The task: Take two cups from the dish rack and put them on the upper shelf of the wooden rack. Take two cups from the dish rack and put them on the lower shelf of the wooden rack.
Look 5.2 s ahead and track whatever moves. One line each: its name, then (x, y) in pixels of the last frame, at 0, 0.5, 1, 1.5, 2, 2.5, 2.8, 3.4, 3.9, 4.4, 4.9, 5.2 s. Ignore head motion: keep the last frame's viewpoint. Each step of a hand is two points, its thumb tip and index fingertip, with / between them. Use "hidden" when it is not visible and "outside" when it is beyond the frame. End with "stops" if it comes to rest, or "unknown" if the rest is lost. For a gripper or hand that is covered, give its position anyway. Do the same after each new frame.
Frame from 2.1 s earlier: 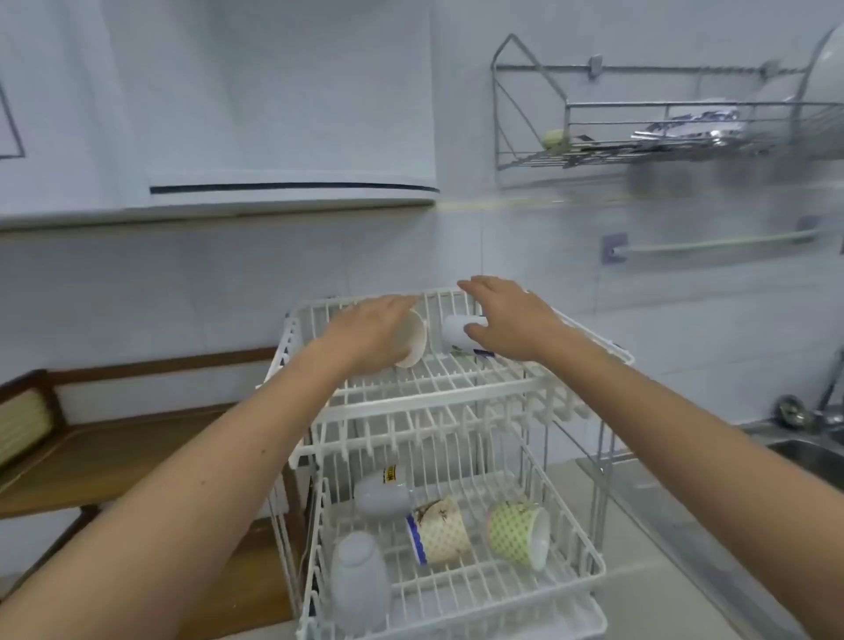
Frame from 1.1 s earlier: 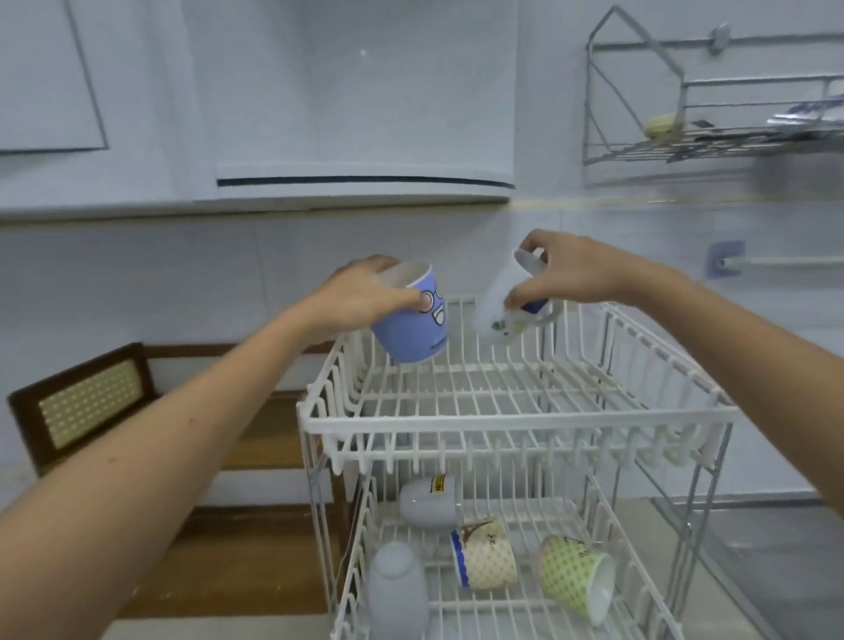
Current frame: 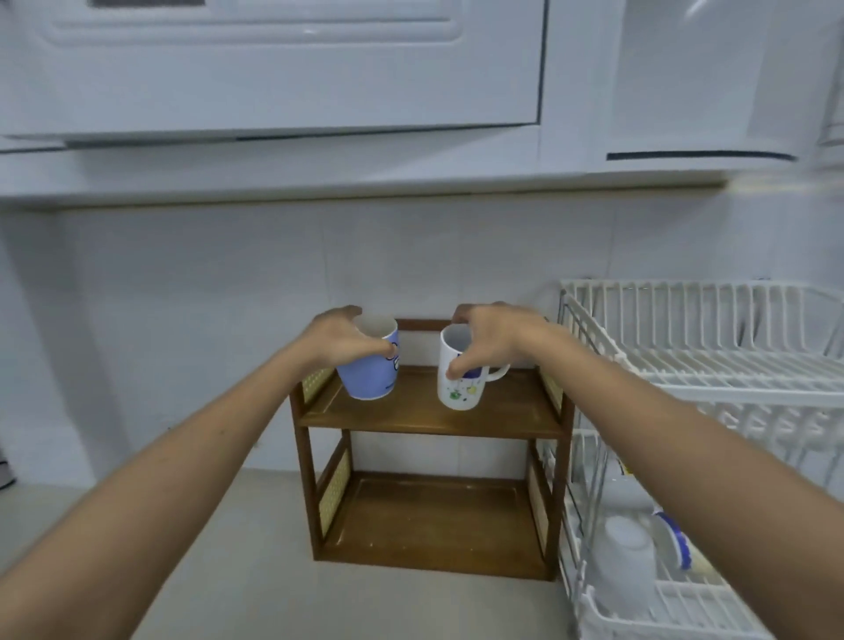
blue cartoon face mug: (369, 359) (363, 368) stops
tall white mug with blue logo: (462, 368) (427, 369) (412, 371) stops
white mug with yellow label: (622, 565) (622, 565) (622, 565) (622, 565) (622, 565) (622, 565) (622, 565) (618, 548) (731, 564) outside (358, 535) (364, 508)
green patterned mug: (811, 569) (811, 569) (811, 569) (811, 569) (811, 569) (811, 569) (811, 569) (794, 562) outside (660, 634) (434, 536) (437, 504)
left hand: (400, 353)/(369, 321) (386, 365)/(366, 346) (383, 363)/(364, 350) (384, 364)/(362, 346) (433, 411)/(431, 377) (690, 604)/(698, 556) (665, 579)/(626, 505) (616, 554)/(648, 542) outside/(706, 530) outside/(441, 560) (382, 542)/(336, 503) (387, 511)/(346, 488)
right hand: (447, 377)/(452, 331) (414, 374)/(416, 333) (411, 372)/(396, 336) (411, 375)/(396, 334) (481, 446)/(477, 399) (790, 629)/(776, 574) (824, 609)/(830, 549) (813, 610)/(789, 529) outside/(836, 510) outside/(598, 555) (410, 543)/(428, 494) (413, 507)/(435, 468)

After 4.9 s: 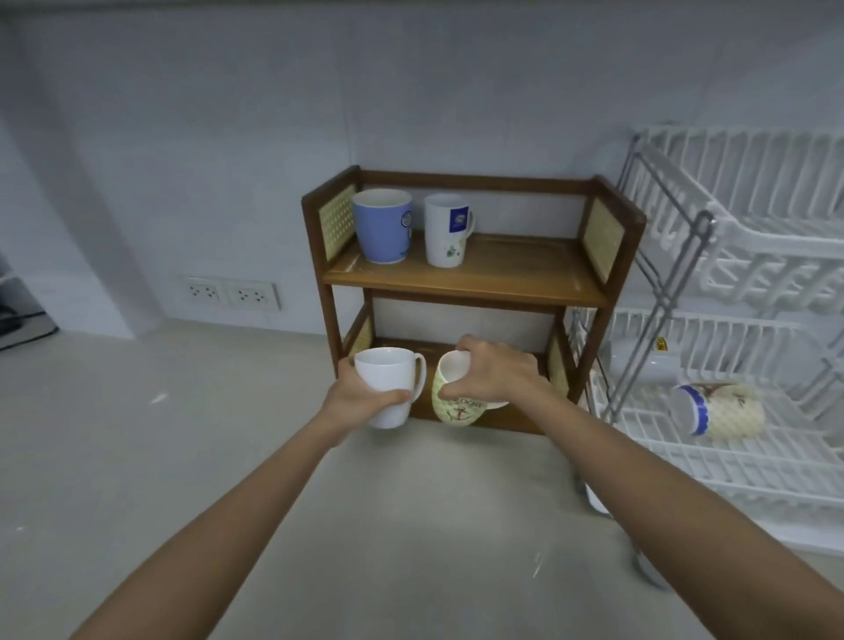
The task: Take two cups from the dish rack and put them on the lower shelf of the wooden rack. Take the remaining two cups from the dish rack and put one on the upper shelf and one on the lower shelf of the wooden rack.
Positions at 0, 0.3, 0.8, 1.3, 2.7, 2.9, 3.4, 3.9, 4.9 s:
white mug with yellow label: (385, 385) (390, 366) (389, 355) stops
green patterned mug: (459, 389) (461, 365) (439, 366) stops
cream Paris Eiffel Tower mug: (719, 410) (719, 410) (719, 410) (719, 410) (719, 410) (719, 410) (711, 414) (763, 417) (636, 450)
white mug with yellow label: (645, 360) (645, 360) (645, 360) (645, 360) (645, 360) (645, 360) (661, 360) (666, 357) (466, 419)
left hand: (408, 392)/(362, 357) (411, 368)/(371, 347) (408, 365)/(372, 340) (407, 370)/(369, 345) (707, 428)/(723, 391) (658, 390)/(657, 346) (645, 388)/(667, 330) (680, 387)/(643, 330) (488, 440)/(450, 377)
right hand: (437, 393)/(454, 353) (438, 365)/(460, 333) (422, 371)/(438, 339) (426, 372)/(439, 334) (765, 422)/(788, 424) (757, 385)/(763, 417) (711, 379)/(702, 411) (768, 411)/(746, 385) (644, 489)/(599, 380)

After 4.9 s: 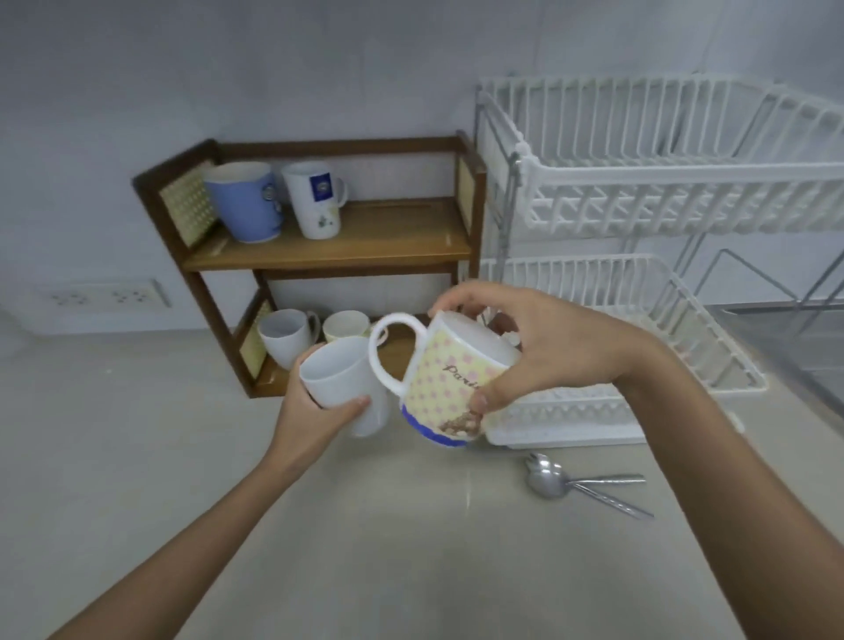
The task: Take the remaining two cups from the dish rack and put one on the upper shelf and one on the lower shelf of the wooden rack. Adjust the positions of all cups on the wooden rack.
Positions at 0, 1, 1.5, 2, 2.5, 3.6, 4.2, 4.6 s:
cream Paris Eiffel Tower mug: (455, 379) (400, 202) stops
white mug with yellow label: (346, 384) (350, 322) (353, 317) (361, 316) (413, 328) (422, 332) stops
left hand: (372, 400)/(330, 346) (377, 330)/(334, 292) (379, 322)/(334, 289) (388, 315)/(345, 292) (438, 333)/(393, 309) (334, 449)/(333, 425) (231, 205)/(228, 175) (267, 178)/(235, 159)
right hand: (459, 411)/(425, 322) (369, 205)/(407, 174) (381, 203)/(412, 165) (395, 396)/(402, 369) (398, 472)/(422, 429) (405, 468)/(419, 430) (315, 188)/(321, 163) (302, 185)/(299, 142)

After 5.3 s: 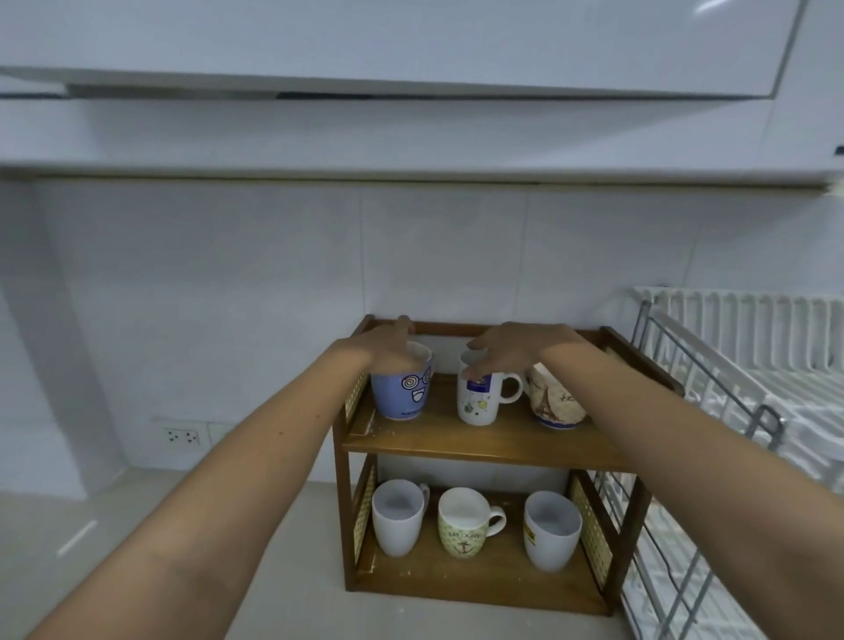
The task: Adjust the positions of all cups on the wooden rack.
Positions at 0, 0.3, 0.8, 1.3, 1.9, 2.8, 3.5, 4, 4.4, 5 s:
cream Paris Eiffel Tower mug: (555, 396) (555, 396) (555, 396) (561, 392) (576, 397) (567, 398) stops
left hand: (429, 364)/(409, 339) (430, 365)/(406, 341) (436, 357)/(417, 348) (499, 369)/(471, 339) (506, 383)/(486, 349) (491, 361)/(470, 320) (420, 370)/(405, 331) (390, 532)/(412, 516) (431, 514)/(397, 487) (421, 520)/(396, 485)
right hand: (460, 375)/(468, 340) (470, 377)/(463, 343) (475, 377)/(461, 343) (556, 386)/(525, 357) (536, 368)/(556, 349) (525, 368)/(555, 356) (461, 373)/(475, 350) (489, 526)/(502, 530) (454, 532)/(461, 475) (462, 545)/(462, 492)

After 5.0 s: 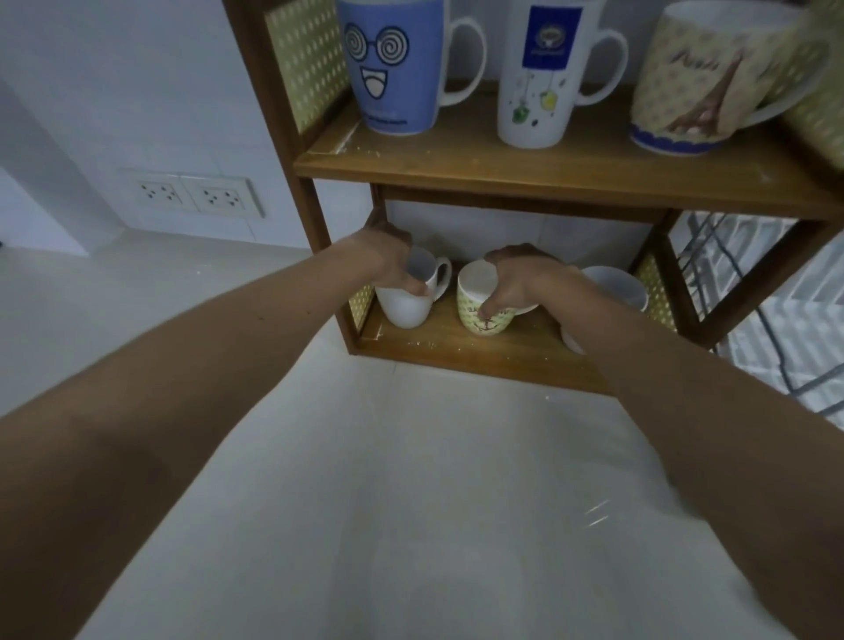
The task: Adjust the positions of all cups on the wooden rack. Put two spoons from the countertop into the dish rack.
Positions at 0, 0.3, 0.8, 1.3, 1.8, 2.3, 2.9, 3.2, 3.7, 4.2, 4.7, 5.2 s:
green patterned mug: (484, 298) (494, 298) (510, 304) (508, 305) (507, 303) (514, 304) (514, 305) (513, 304) stops
white mug with yellow label: (609, 298) (609, 298) (609, 298) (609, 298) (609, 298) (600, 316) (599, 312) stops
round metal spoon: hidden hidden hidden (833, 611) (833, 611) (833, 611) (833, 611) (833, 611) (833, 611) (833, 611) (833, 611) outside
left hand: (430, 288)/(403, 249) (424, 283)/(423, 238) (439, 292)/(437, 242) (427, 295)/(431, 233) (423, 293)/(418, 234) (518, 313)/(511, 258) (525, 315)/(519, 258) (524, 315)/(516, 264) (520, 401)/(510, 344) outside/(754, 634) outside outside
right hand: (480, 318)/(489, 263) (509, 317)/(482, 259) (516, 319)/(488, 270) (501, 317)/(495, 268) (509, 320)/(492, 259) (572, 311)/(579, 263) (576, 320)/(588, 255) (579, 318)/(590, 257) (568, 388)/(587, 330) outside outside outside

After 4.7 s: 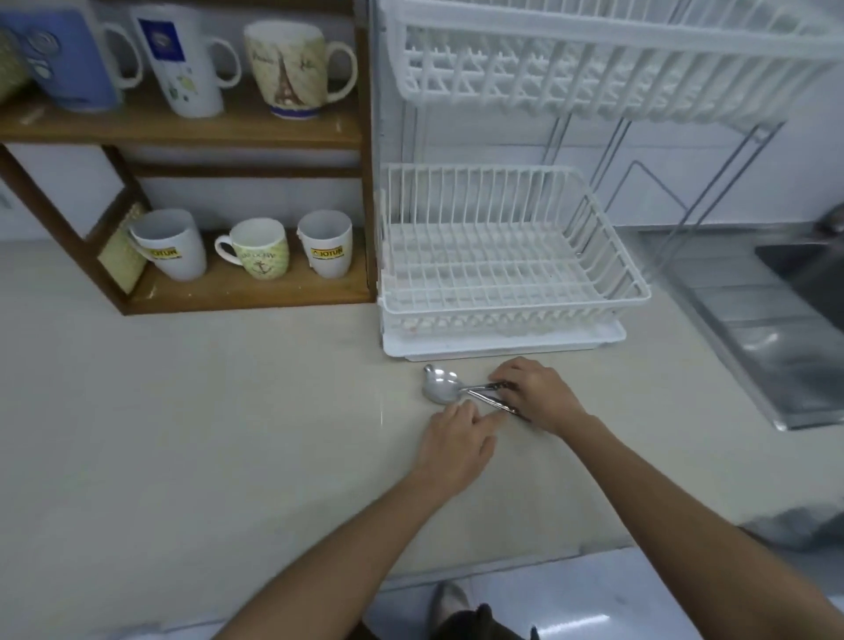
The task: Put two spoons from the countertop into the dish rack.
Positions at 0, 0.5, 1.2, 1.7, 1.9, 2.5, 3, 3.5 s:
round metal spoon: (472, 388) (472, 392) (507, 363) (487, 363) (468, 353) (536, 214) (492, 256) (475, 267)
oval metal spoon: (485, 399) (485, 399) (481, 384) (432, 389) (426, 395) (463, 266) (451, 269) (454, 280)
left hand: (489, 442)/(498, 418) (479, 437)/(481, 422) (504, 413)/(498, 382) (425, 409)/(420, 401) (420, 420)/(414, 397) (478, 268)/(478, 265) (458, 266)/(453, 270) (457, 275)/(452, 281)
right hand: (501, 391)/(492, 381) (507, 402)/(504, 398) (534, 386)/(538, 382) (513, 383)/(517, 380) (495, 377)/(499, 372) (545, 238)/(548, 232) (496, 267)/(500, 267) (485, 276)/(490, 281)

